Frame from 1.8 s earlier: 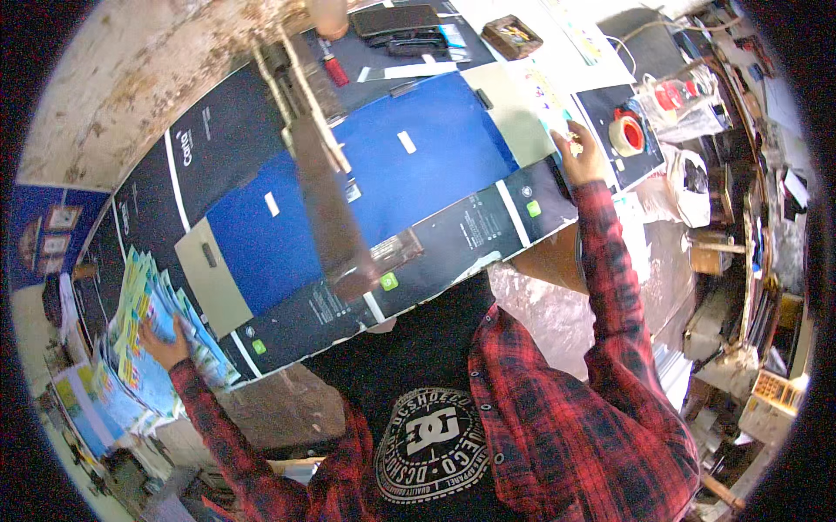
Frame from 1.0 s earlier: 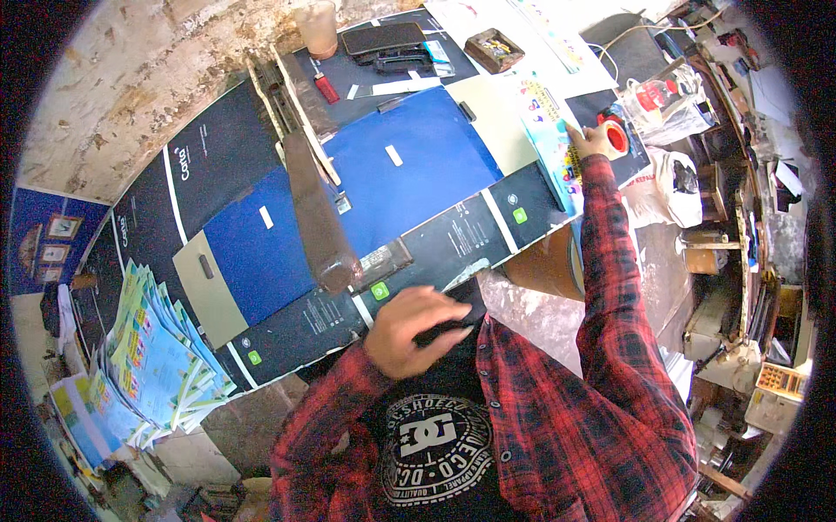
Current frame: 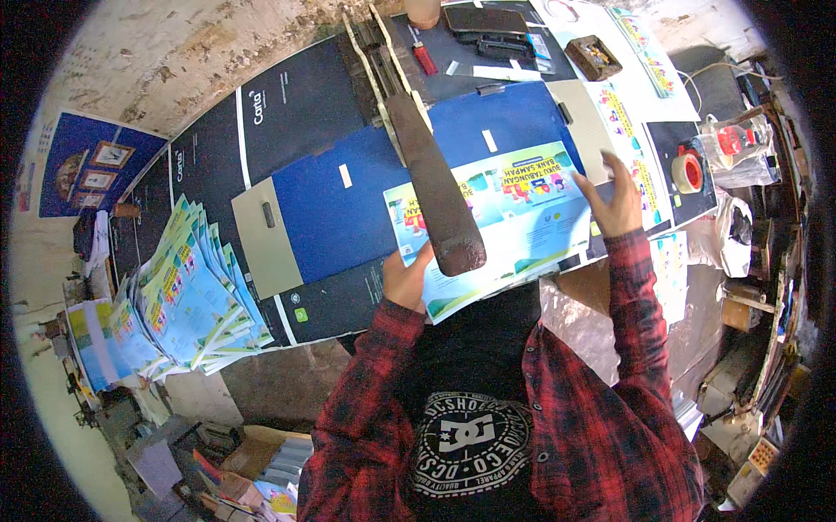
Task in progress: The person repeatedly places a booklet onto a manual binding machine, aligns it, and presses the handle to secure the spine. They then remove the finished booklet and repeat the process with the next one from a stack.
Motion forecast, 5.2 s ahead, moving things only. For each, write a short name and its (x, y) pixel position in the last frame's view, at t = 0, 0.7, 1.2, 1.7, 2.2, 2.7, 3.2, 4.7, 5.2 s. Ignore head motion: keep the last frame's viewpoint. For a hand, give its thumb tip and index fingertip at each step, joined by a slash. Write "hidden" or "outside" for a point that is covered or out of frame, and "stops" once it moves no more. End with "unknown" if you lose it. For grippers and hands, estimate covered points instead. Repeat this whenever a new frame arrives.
colorful printed booklet: (491, 224) (468, 181) (476, 162) (479, 164) (476, 163) (472, 166) (495, 166) (481, 179) (503, 153)
long metal stapler lever handle: (436, 185) (436, 185) (436, 185) (436, 185) (436, 185) (436, 185) (436, 185) (472, 155) (519, 123)
left hand: (430, 242)/(434, 232) (385, 202)/(390, 193) (375, 178)/(382, 180) (379, 180)/(384, 182) (380, 183)/(385, 183) (380, 182)/(386, 186) (414, 208)/(390, 179) (438, 209)/(415, 177) (440, 209)/(429, 176)
right hand: (576, 180)/(601, 155) (485, 173)/(499, 145) (488, 151)/(508, 121) (489, 148)/(519, 115) (476, 145)/(506, 112) (466, 152)/(497, 111) (431, 171)/(444, 129) (461, 138)/(449, 110) (562, 132)/(575, 103)

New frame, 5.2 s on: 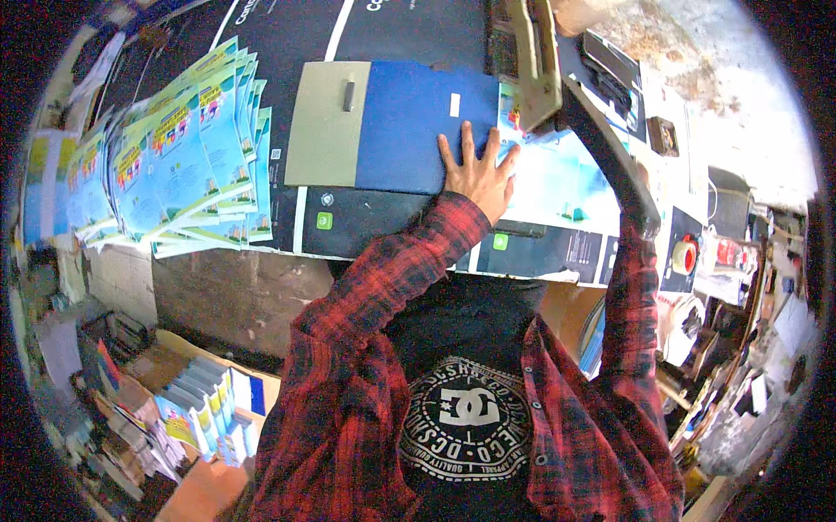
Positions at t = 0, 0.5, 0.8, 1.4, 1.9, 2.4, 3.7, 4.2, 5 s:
colorful printed booklet: (564, 162) (548, 155) (538, 153) (535, 149) (540, 156) (504, 155) (496, 147) stops
long metal stapler lever handle: (611, 154) (611, 154) (611, 154) (575, 145) (609, 156) (609, 156) (609, 156) (564, 149) (576, 162)
left hand: (511, 179)/(517, 146) (490, 172)/(490, 138) (480, 169)/(477, 136) (480, 169)/(478, 138) (474, 163)/(457, 126) (428, 139)/(432, 134) (490, 184)/(472, 136) (493, 179)/(474, 133) (483, 179)/(463, 137)
right hand: (607, 171)/(626, 156) (584, 167)/(603, 146) (572, 166)/(590, 138) (526, 177)/(568, 111) (614, 107)/(617, 74) (540, 207)/(569, 162) (640, 117)/(645, 84) (508, 188)/(557, 120) (612, 124)/(621, 117)

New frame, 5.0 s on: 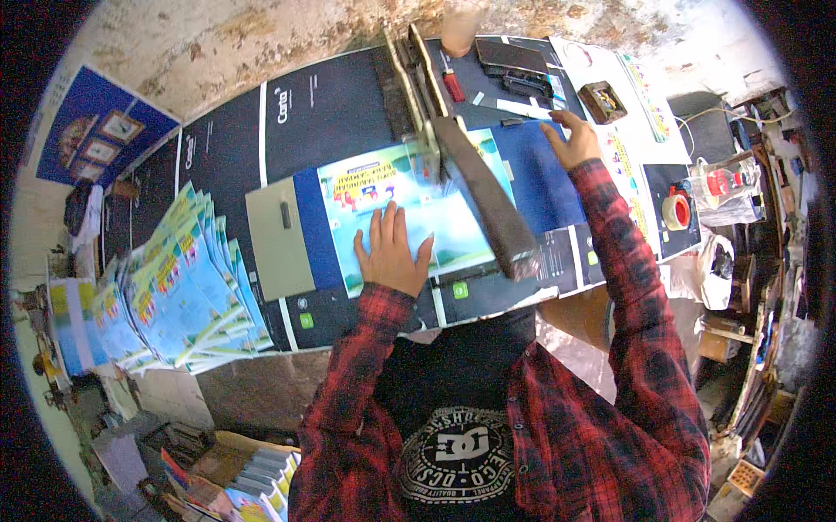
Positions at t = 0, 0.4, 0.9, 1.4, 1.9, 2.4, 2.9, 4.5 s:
long metal stapler lever handle: (486, 196) (486, 196) (486, 196) (486, 196) (486, 196) (486, 196) (486, 196) (466, 198)
small strip of staples: (478, 98) (476, 102) (502, 75) (428, 85) (421, 107) (424, 103) hidden hidden
left hand: (426, 242)/(396, 211) (386, 109)/(375, 100) (410, 72)/(405, 71) (388, 17)/(387, 19) (392, 11)/(385, 14) (401, 17)/(386, 2) (435, 59)/(408, 54) (451, 234)/(427, 203)
right hand: (537, 126)/(546, 113) (489, 109)/(476, 99) (499, 82)/(497, 72) (438, 89)/(435, 81) (433, 112)/(428, 104) (452, 73)/(442, 48) (518, 114)/(520, 94) (431, 248)/(440, 178)

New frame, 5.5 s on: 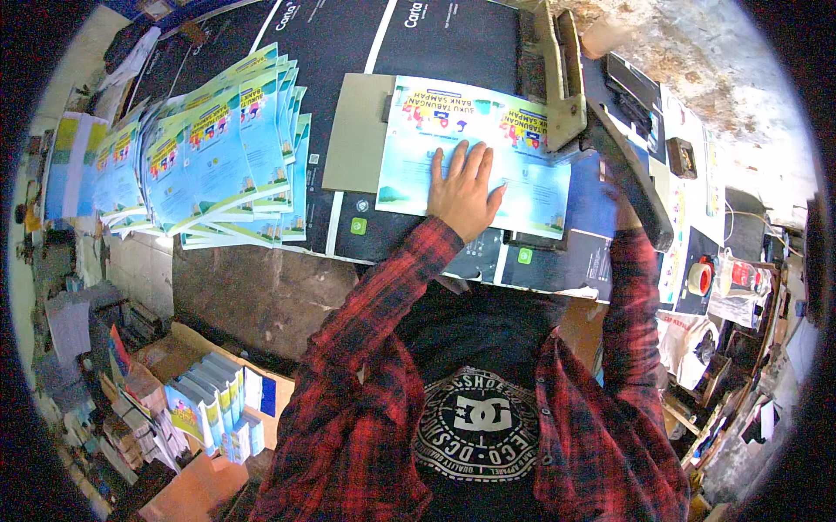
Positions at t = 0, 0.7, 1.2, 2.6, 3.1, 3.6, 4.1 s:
colorful printed booklet: (478, 157) (474, 160) (453, 166) (234, 145) stops
colorful printed booklet: (677, 241) (677, 241) (677, 241) (659, 236) (662, 243) (644, 269) (595, 222)
long metal stapler lever handle: (632, 172) (616, 191) (631, 178) stops
left hand: (504, 188)/(489, 150) (453, 179)/(436, 143) (362, 125)/(354, 130) (424, 241)/(422, 218) (603, 339)/(619, 319) (608, 269)/(603, 238) (541, 215)/(538, 208)
right hand: (630, 151)/(621, 142) (586, 172)/(599, 120) (577, 209)/(589, 185) (652, 233)/(680, 243) (683, 240)/(682, 252) (661, 266)/(657, 274) (601, 182)/(608, 165)

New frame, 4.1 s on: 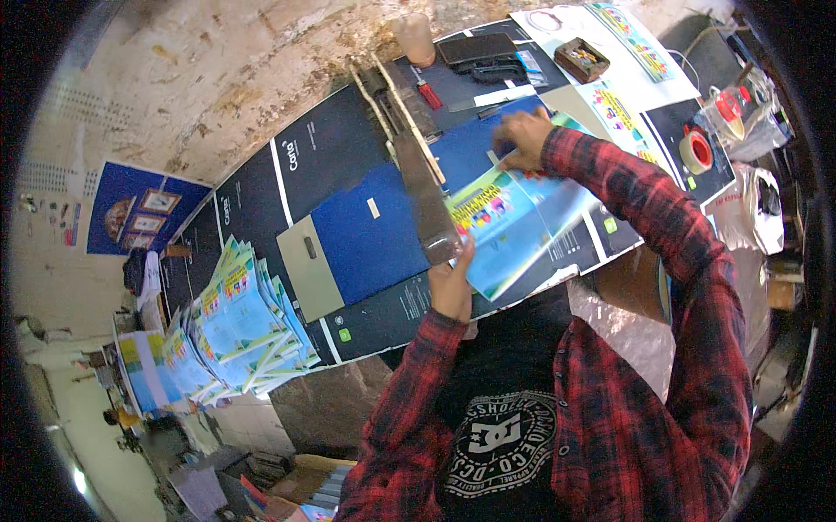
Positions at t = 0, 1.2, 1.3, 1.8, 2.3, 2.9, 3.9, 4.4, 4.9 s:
colorful printed booklet: (522, 209) (504, 173) (513, 168) (509, 169) (517, 165) (494, 154) (315, 260) (355, 263) (402, 231)
long metal stapler lever handle: (426, 198) (426, 198) (426, 198) (426, 198) (426, 198) (426, 198) (405, 206) (416, 201) (416, 201)
left hand: (464, 245)/(466, 236) (392, 212)/(400, 219) (400, 209)/(408, 214) (402, 208)/(408, 214) (418, 214)/(408, 210) (459, 240)/(429, 209) (467, 237)/(435, 207) (465, 232)/(437, 201) (451, 235)/(427, 205)
right hand: (504, 169)/(503, 147) (473, 178)/(499, 142) (486, 173)/(513, 136) (479, 174)/(502, 136) (457, 185)/(472, 146) (509, 168)/(522, 121) (406, 238)/(414, 166) (454, 122)/(455, 99) (539, 154)/(553, 106)

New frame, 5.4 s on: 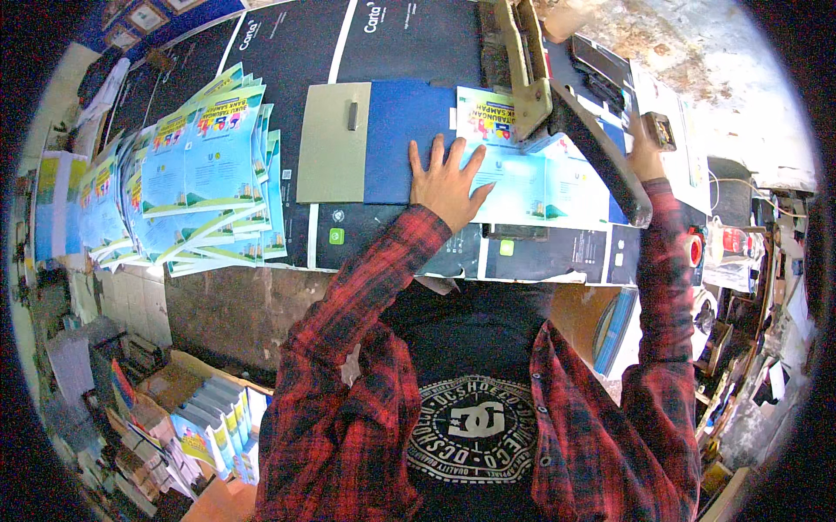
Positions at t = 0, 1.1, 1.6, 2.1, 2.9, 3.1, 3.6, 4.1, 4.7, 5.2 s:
colorful printed booklet: (542, 162) (537, 162) (532, 167) (517, 164) (474, 154) (474, 154) (479, 158) stops
long metal stapler lever handle: (604, 154) (604, 154) (559, 154) (603, 161) (603, 161) (603, 161) (603, 161) (603, 161) (566, 155) (587, 153)
left hand: (480, 185)/(471, 147) (488, 184)/(476, 145) (489, 186)/(478, 147) (473, 176)/(443, 139) (378, 139)/(382, 146) (381, 140)/(384, 147) (413, 144)/(395, 122) (485, 185)/(466, 144) (486, 184)/(467, 145) (493, 149)/(479, 112)
right hand: (589, 129)/(616, 93) (612, 137)/(629, 112) (496, 188)/(546, 128) (559, 165)/(582, 125) (505, 176)/(538, 139) (511, 178)/(542, 139) (518, 180)/(540, 139) (612, 111)/(616, 73) (534, 181)/(554, 116) (580, 167)/(582, 150)

